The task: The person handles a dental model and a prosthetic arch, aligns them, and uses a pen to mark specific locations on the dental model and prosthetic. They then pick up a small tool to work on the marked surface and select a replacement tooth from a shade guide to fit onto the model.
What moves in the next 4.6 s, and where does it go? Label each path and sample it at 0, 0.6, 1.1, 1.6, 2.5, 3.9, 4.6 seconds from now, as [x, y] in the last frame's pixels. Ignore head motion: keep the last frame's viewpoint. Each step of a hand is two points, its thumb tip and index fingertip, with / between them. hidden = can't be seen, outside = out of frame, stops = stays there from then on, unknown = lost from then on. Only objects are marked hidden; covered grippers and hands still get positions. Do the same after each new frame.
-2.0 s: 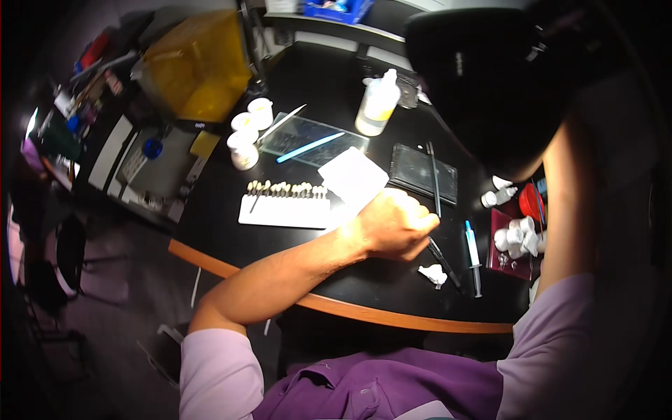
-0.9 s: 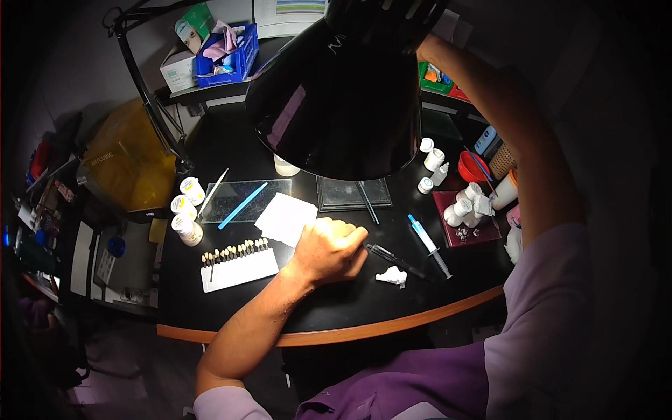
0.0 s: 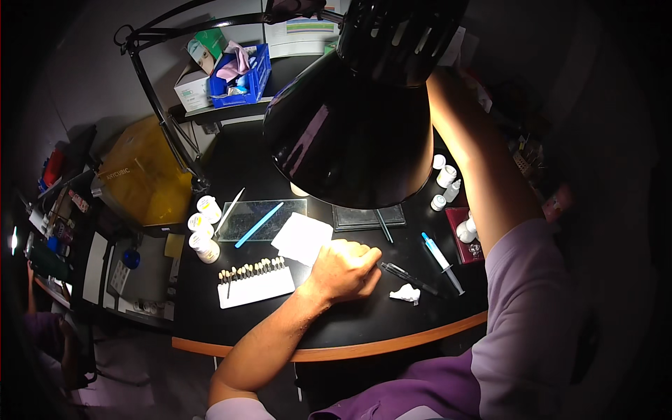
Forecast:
black pen: [410, 279] [410, 279] [410, 279] [410, 279] [410, 279] [409, 276] [463, 259]
left hand: [373, 261]/[372, 257] [371, 258]/[369, 255] [370, 257]/[369, 253] [369, 258]/[363, 256] [370, 250]/[357, 251] [335, 222]/[334, 217] [352, 236]/[353, 231]
right hand: [396, 62]/[382, 36] [402, 68]/[397, 44] [393, 60]/[395, 42] [393, 69]/[396, 53] [466, 76]/[463, 76] [428, 279]/[427, 268] [462, 267]/[468, 259]

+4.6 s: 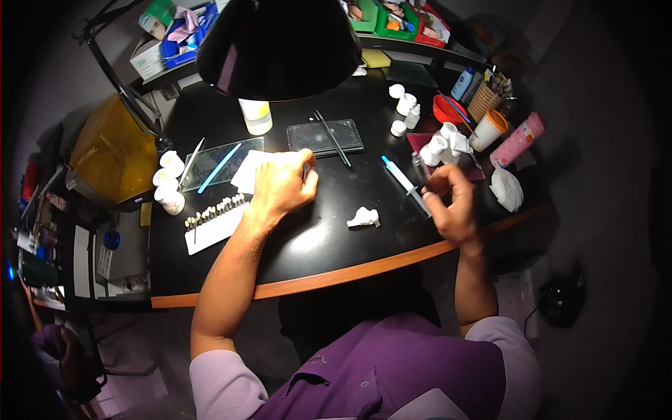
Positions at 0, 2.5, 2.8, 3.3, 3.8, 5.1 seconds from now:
black pen: [425, 176] [364, 192] [366, 188] [362, 193] [369, 192] hidden
left hand: [310, 165]/[310, 160] [333, 179]/[325, 178] [325, 165]/[317, 164] [323, 161]/[314, 163] [344, 173]/[331, 173] [365, 199]/[349, 198]
right hand: [428, 188]/[434, 180] [371, 190]/[366, 186] [376, 187]/[363, 180] [392, 187]/[382, 177] [369, 154]/[361, 153] [190, 68]/[181, 67]

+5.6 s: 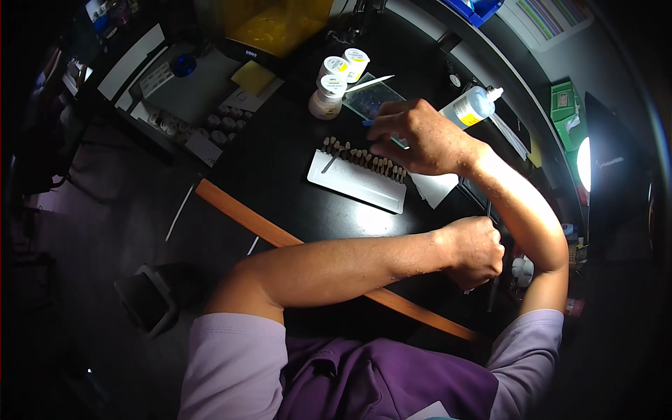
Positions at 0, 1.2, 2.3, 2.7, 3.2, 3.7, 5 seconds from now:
tooth shade tab with metal stem: [329, 163] hidden [345, 150] [344, 151] [345, 153] hidden hidden
left hand: [475, 268]/[469, 258] [470, 275]/[465, 266] [467, 277]/[463, 271] [468, 278]/[462, 271] [467, 277]/[462, 272] [462, 284]/[456, 278] [474, 254]/[466, 249]
right hand: [380, 147]/[374, 136] [352, 140]/[352, 137] [361, 138]/[354, 132] [356, 136]/[345, 128] [348, 132]/[337, 111] [341, 189]/[325, 123] [500, 349]/[509, 342]

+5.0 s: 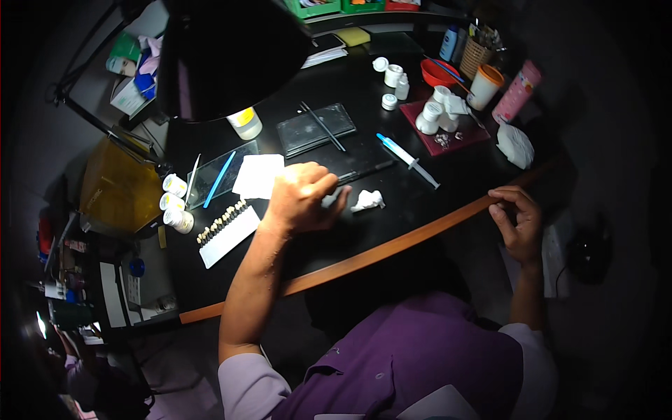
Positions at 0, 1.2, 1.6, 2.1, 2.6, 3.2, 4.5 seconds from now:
small crumpled white tissue: [368, 201] [368, 201] [387, 180] [314, 194] [288, 242] [382, 229] [456, 199]
left hand: [341, 183]/[323, 193] [377, 277]/[340, 239] [374, 277]/[347, 239] [369, 292]/[366, 269] [334, 313]/[335, 304] [304, 315]/[304, 309] [322, 309]/[327, 298]
right hand: [491, 204]/[491, 189] [405, 240]/[396, 215] [394, 181]/[394, 184] [323, 196]/[323, 195] [298, 236]/[297, 237] [388, 226]/[392, 229] [459, 199]/[462, 203]

